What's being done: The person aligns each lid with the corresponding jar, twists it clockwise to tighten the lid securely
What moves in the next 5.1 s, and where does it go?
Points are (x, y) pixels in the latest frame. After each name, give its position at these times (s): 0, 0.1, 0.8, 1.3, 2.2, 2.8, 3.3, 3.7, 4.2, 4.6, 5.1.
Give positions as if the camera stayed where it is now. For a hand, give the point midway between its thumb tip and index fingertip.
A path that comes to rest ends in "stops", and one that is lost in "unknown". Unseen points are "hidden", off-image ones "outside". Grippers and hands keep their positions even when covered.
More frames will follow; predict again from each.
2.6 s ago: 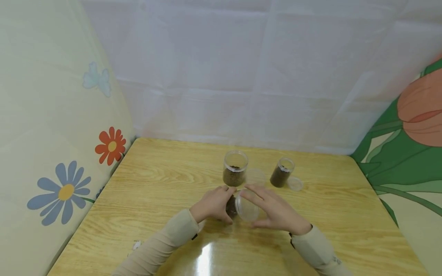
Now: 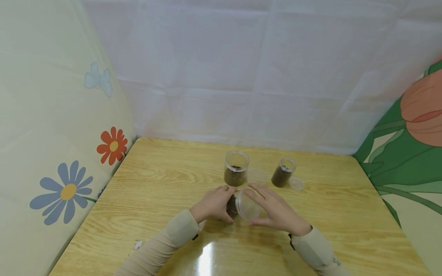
wide clear jar with dark contents: (233, 205) (234, 206) (233, 206) (233, 205) (232, 206) (233, 205) (233, 205) (231, 204) (231, 203) (228, 202) (225, 197)
large clear round lid: (249, 206) (249, 206) (249, 206) (248, 206) (248, 206) (248, 206) (248, 206) (245, 201) (239, 198) (233, 196) (228, 191)
left hand: (237, 208) (237, 208) (238, 208) (237, 208) (238, 208) (238, 208) (237, 207) (235, 206) (232, 205) (229, 204) (227, 199)
right hand: (248, 209) (248, 210) (247, 209) (247, 211) (246, 212) (246, 211) (247, 211) (247, 205) (258, 196) stops

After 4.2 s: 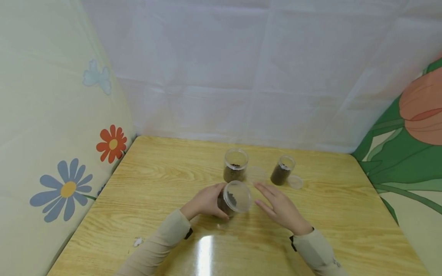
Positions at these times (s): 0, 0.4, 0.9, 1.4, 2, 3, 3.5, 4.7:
wide clear jar with dark contents: (230, 201) (227, 200) (224, 195) (216, 186) (203, 174) (194, 162) stops
large clear round lid: (238, 196) (233, 194) (228, 189) (217, 180) (203, 167) (192, 153) stops
left hand: (231, 203) (229, 202) (226, 197) (219, 189) (205, 175) (195, 161) (193, 162) (193, 165)

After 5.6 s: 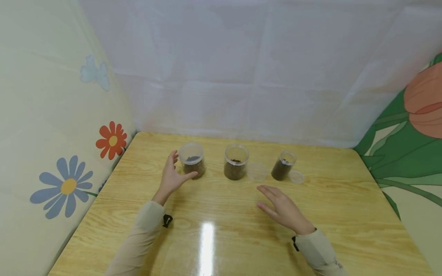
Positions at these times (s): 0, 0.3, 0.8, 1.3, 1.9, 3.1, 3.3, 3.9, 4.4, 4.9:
left hand: (186, 162) (187, 164) (193, 170) (205, 176) (215, 175) (228, 166) (230, 165) (236, 162) stops

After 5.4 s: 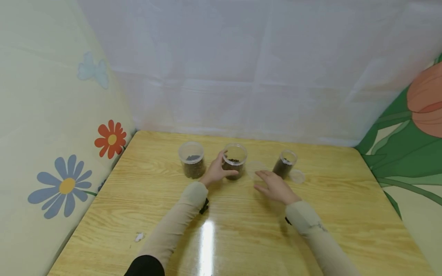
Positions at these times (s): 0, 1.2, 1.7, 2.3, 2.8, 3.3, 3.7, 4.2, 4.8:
large clear round lid: (257, 168) hidden (256, 170) (256, 171) (256, 171) (255, 172) (254, 174) (256, 176) (258, 180)
right hand: (257, 180) (253, 173) (252, 172) (251, 171) (251, 171) (251, 172) (252, 175) (254, 176) (257, 179)

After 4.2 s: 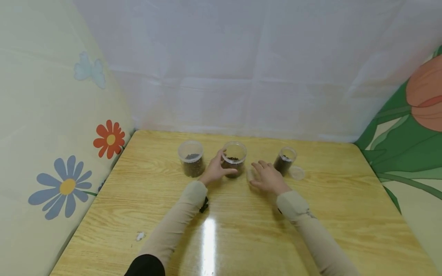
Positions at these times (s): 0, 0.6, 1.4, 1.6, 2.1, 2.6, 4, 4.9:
wide clear jar with dark contents: (233, 159) (233, 162) (232, 169) (232, 171) (233, 175) (233, 179) (230, 196) (230, 197)
large clear round lid: (256, 174) (258, 178) (258, 183) (259, 184) (260, 187) (261, 189) (262, 202) (264, 202)
left hand: (233, 159) (233, 162) (232, 169) (232, 171) (233, 176) (233, 180) (230, 196) (230, 198)
right hand: (254, 174) (257, 176) (258, 181) (258, 182) (258, 185) (260, 188) (260, 203) (262, 203)

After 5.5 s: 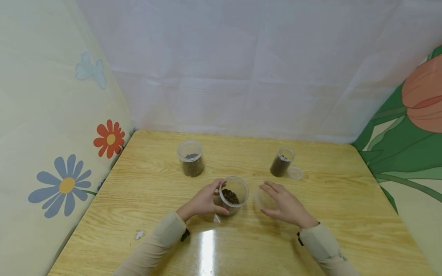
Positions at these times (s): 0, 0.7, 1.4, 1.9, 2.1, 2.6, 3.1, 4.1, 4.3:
large clear round lid: (266, 199) (269, 196) (268, 195) (265, 195) (263, 194) (260, 194) (253, 194) stops
right hand: (263, 199) (265, 197) (265, 196) (263, 196) (261, 195) (256, 194) (250, 195) stops

